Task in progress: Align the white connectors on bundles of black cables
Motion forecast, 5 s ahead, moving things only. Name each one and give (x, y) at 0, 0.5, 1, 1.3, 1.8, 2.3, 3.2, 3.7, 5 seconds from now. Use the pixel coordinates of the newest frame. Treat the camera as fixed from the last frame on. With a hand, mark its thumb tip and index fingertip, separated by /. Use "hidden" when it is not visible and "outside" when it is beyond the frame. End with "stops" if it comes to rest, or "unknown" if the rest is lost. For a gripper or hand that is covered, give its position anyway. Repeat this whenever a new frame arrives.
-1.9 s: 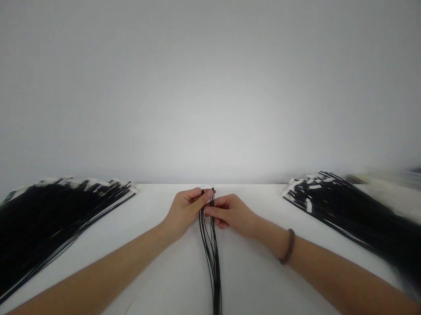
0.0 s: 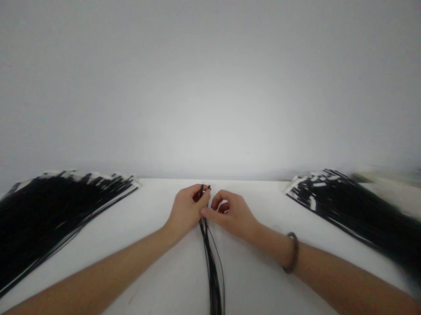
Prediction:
black cable bundle with white connectors: (210, 258) (217, 249) (249, 261) (247, 261) (247, 260) (247, 260) (234, 250) (224, 231) (222, 237)
left hand: (212, 191)/(210, 200) (212, 190)/(216, 185) (216, 192)/(220, 195) (216, 192)/(220, 195) (216, 193)/(220, 196) (216, 193)/(221, 196) (211, 187)/(217, 186) (204, 181)/(209, 184) (213, 191)/(216, 199)
right hand: (203, 213)/(214, 208) (214, 199)/(211, 196) (214, 199)/(209, 208) (212, 199)/(209, 208) (212, 199)/(209, 208) (212, 200)/(209, 208) (211, 200)/(209, 207) (212, 194)/(212, 199) (222, 192)/(222, 198)

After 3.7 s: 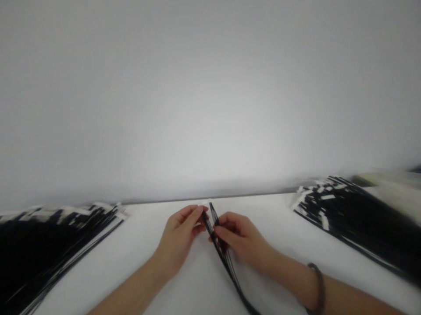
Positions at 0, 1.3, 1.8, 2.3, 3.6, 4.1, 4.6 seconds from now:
black cable bundle with white connectors: (234, 277) (232, 288) (230, 291) (226, 292) (223, 296) stops
left hand: (204, 209)/(210, 211) (216, 222)/(220, 232) (215, 223)/(218, 234) (212, 218)/(221, 224) (213, 224)/(220, 229) (213, 233)/(219, 231) (217, 226)/(219, 229)
right hand: (215, 227)/(215, 231) (226, 222)/(227, 230) (227, 229)/(229, 231) (226, 229)/(228, 227) (227, 238)/(224, 234) (226, 237)/(224, 232) (225, 231)/(226, 229)

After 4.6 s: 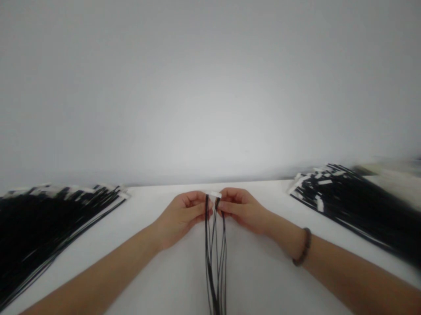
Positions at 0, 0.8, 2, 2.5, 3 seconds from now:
black cable bundle with white connectors: (214, 259) (189, 260) (209, 262) (213, 256) (169, 223)
left hand: (212, 203)/(214, 205) (209, 200)/(212, 201) (211, 197)/(212, 191) (197, 192)/(206, 183) (122, 134)/(121, 133)
right hand: (219, 207)/(221, 206) (212, 208)/(211, 199) (210, 214)/(210, 201) (197, 235)/(197, 239) (194, 305)/(196, 290)

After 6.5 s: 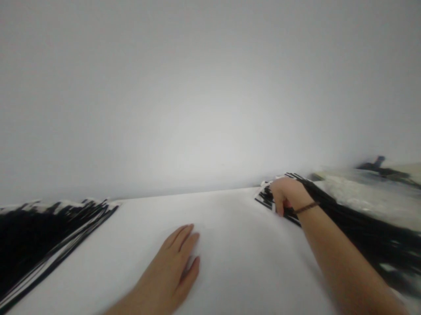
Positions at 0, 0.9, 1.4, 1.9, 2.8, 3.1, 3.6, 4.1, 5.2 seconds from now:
black cable bundle with white connectors: hidden (295, 188) (222, 203) (176, 268) (205, 267) (198, 258) (196, 259) stops
left hand: (194, 262)/(200, 236) (198, 259)/(205, 228) (231, 277)/(244, 229) (193, 199)/(204, 202) (194, 203)/(199, 201) (190, 202)/(195, 197) stops

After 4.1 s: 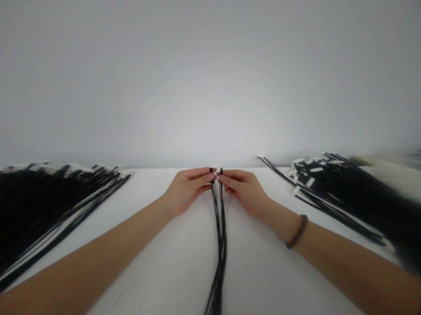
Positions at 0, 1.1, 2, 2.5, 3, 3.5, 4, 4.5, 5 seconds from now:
black cable bundle with white connectors: (222, 245) (222, 244) (221, 246) (221, 244) (221, 243) (210, 215) (204, 213) (211, 226) (232, 238)
left hand: (214, 176)/(218, 170) (215, 174)/(220, 170) (217, 177)/(218, 166) (217, 178)/(217, 166) (215, 175)/(216, 165) (225, 196)/(225, 166) (214, 172)/(207, 195) (223, 182)/(220, 192) (214, 175)/(218, 171)
right hand: (221, 178)/(218, 175) (222, 177)/(222, 176) (221, 177)/(214, 175) (220, 178)/(214, 174) (222, 176)/(218, 177) (241, 169)/(241, 166) (227, 171)/(222, 171) (225, 173)/(220, 179) (209, 200)/(209, 196)

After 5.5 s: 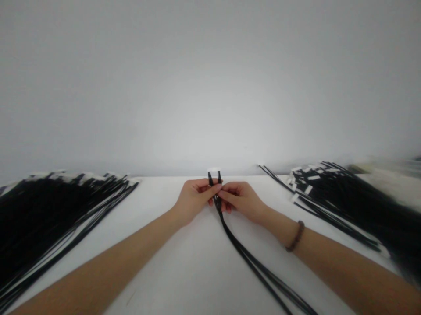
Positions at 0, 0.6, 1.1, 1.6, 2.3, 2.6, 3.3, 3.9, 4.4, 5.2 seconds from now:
black cable bundle with white connectors: (240, 248) (241, 248) (241, 249) (241, 249) (239, 251) (238, 253) (244, 255) stops
right hand: (218, 193)/(217, 200) (222, 193)/(218, 198) (222, 194)/(218, 197) (222, 195)/(218, 198) (227, 184)/(226, 185) (223, 188)/(223, 190) (222, 190)/(221, 195) (223, 190)/(224, 194) (222, 191)/(221, 195) (225, 191)/(226, 195)

